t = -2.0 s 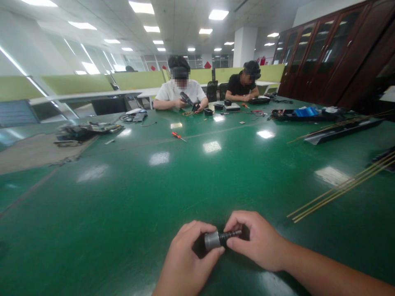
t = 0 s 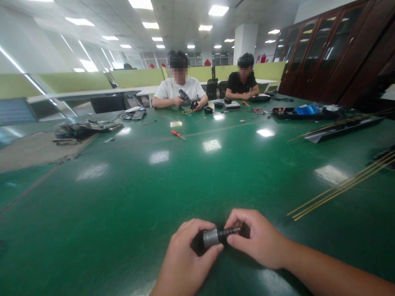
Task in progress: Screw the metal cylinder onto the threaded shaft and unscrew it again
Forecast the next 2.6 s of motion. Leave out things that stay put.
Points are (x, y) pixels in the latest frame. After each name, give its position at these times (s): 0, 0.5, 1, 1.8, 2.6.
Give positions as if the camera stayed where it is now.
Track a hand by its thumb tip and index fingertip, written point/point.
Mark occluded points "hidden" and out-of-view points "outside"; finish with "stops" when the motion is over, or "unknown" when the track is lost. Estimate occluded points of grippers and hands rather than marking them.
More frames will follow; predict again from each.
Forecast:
right hand: (230, 240)/(229, 237) (229, 238)/(229, 236) (229, 237)/(230, 235) (229, 233)/(232, 232) (231, 230)/(234, 227)

